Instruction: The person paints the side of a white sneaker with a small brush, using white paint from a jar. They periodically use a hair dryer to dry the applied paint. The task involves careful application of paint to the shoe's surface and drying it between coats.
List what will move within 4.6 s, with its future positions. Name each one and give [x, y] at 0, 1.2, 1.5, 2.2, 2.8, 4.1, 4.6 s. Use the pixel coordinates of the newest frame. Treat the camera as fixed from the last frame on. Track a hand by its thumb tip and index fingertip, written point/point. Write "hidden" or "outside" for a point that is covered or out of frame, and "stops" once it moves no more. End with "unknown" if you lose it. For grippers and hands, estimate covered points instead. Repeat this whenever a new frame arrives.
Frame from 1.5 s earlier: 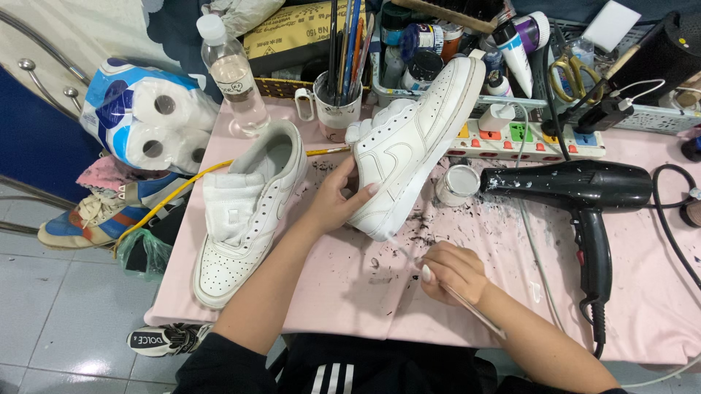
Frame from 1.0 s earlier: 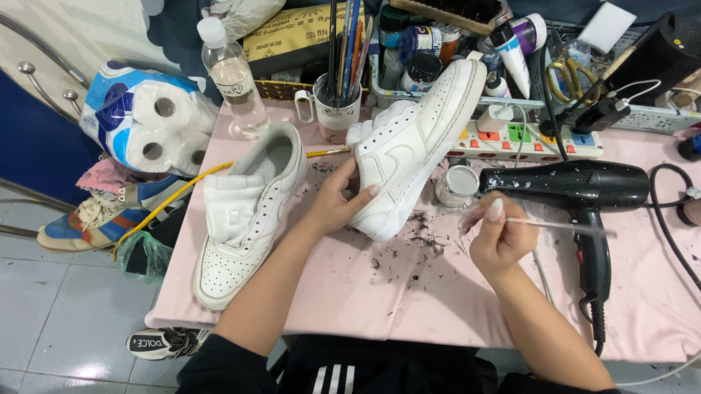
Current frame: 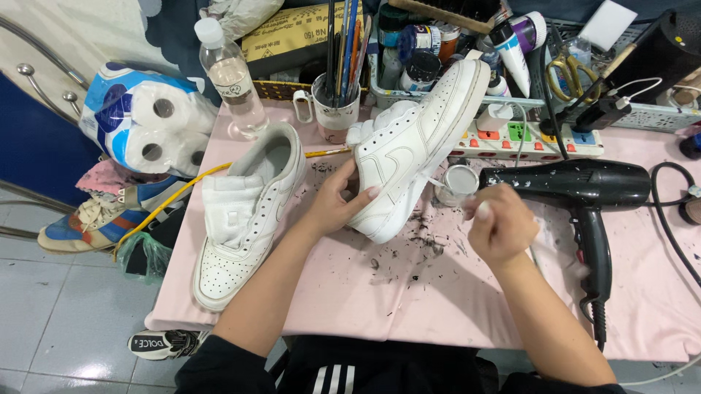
long thin paintbrush: [487, 214] [430, 284] [468, 262] [461, 260] [435, 268] [425, 275] [437, 262]
right hand: [483, 200]/[478, 206] [413, 259]/[414, 257] [447, 235]/[445, 237] [445, 237]/[444, 239] [409, 250]/[410, 252] [401, 257]/[407, 261] [415, 247]/[417, 250]

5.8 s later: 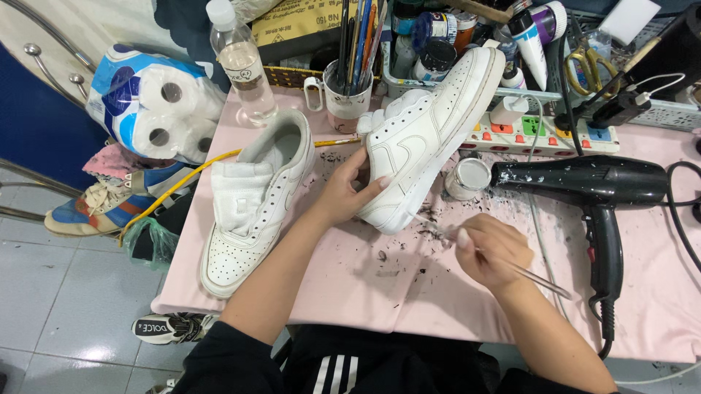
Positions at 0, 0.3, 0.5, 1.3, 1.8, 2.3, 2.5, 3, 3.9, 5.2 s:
long thin paintbrush: [489, 256] [439, 260] [488, 257] [478, 236] [466, 240] [475, 237] [513, 219] [516, 206] [526, 210] [538, 194]
right hand: [456, 224]/[456, 229] [416, 252]/[423, 251] [455, 234]/[457, 236] [445, 221]/[448, 229] [438, 231]/[438, 235] [439, 223]/[440, 229] [484, 197]/[479, 202] [490, 187]/[485, 194] [511, 184]/[514, 180] [524, 164]/[523, 164]

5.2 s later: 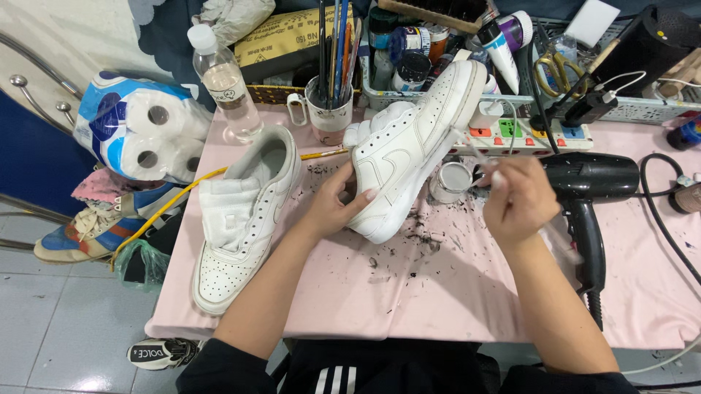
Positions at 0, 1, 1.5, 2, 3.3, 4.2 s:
long thin paintbrush: [512, 194] [480, 210] [471, 218] [520, 178] [462, 258] [418, 293]
right hand: [496, 166]/[496, 166] [472, 188]/[471, 192] [462, 189]/[459, 192] [505, 158]/[504, 156] [432, 231]/[434, 232] [402, 272]/[403, 267]

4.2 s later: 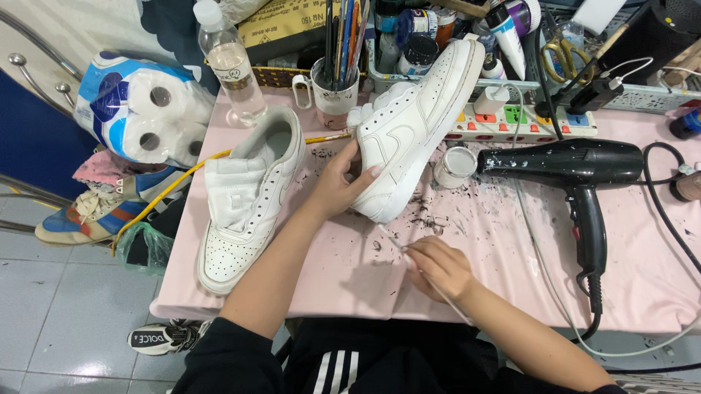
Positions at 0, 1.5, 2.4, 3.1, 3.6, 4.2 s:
long thin paintbrush: [425, 276] [465, 236] [412, 269] [467, 245] [467, 252] [480, 222]
right hand: [409, 255]/[411, 250] [439, 222]/[439, 225] [388, 253]/[392, 248] [440, 230]/[445, 228] [440, 233]/[440, 228] [452, 203]/[452, 204]

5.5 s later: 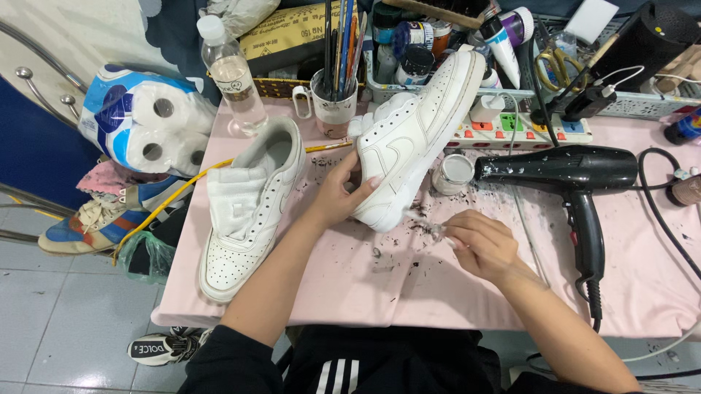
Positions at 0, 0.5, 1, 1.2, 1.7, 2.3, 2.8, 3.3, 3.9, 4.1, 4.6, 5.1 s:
long thin paintbrush: [473, 247] [542, 174] [524, 200] [556, 170] [554, 178] [565, 187] [528, 193] [514, 171] [502, 175] [527, 189] [535, 179] [562, 160]
right hand: [449, 232]/[450, 229] [522, 150]/[511, 150] [497, 174]/[493, 176] [543, 142]/[536, 140] [532, 154]/[518, 154] [547, 160]/[533, 156] [503, 171]/[491, 177] [494, 141]/[501, 145] [484, 145]/[490, 146] [500, 164]/[492, 166] [517, 163]/[507, 161] [552, 141]/[539, 138]

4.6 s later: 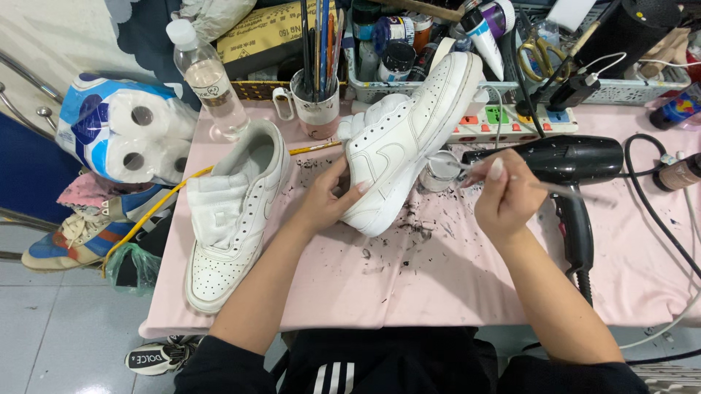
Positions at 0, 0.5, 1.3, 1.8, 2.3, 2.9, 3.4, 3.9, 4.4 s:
white sneaker: [406, 140] [410, 141] [411, 140] [401, 139] [399, 141] [394, 141] [390, 139] [390, 144] [369, 138]
long thin paintbrush: [519, 178] [545, 158] [575, 142] [473, 220] [462, 217] [469, 250] [414, 287] [476, 264] [592, 241]
left hand: [364, 188]/[359, 148] [366, 189]/[359, 149] [367, 189]/[357, 148] [363, 182]/[354, 147] [364, 183]/[356, 146] [365, 180]/[355, 143] [363, 176]/[355, 140] [367, 177]/[355, 140] [380, 175]/[338, 147]
right hand: [500, 164]/[491, 160] [534, 140]/[522, 136] [554, 114]/[529, 121] [453, 199]/[450, 201] [448, 201]/[445, 203] [449, 226]/[446, 226] [396, 263]/[400, 258] [454, 247]/[437, 248] [592, 229]/[574, 228]

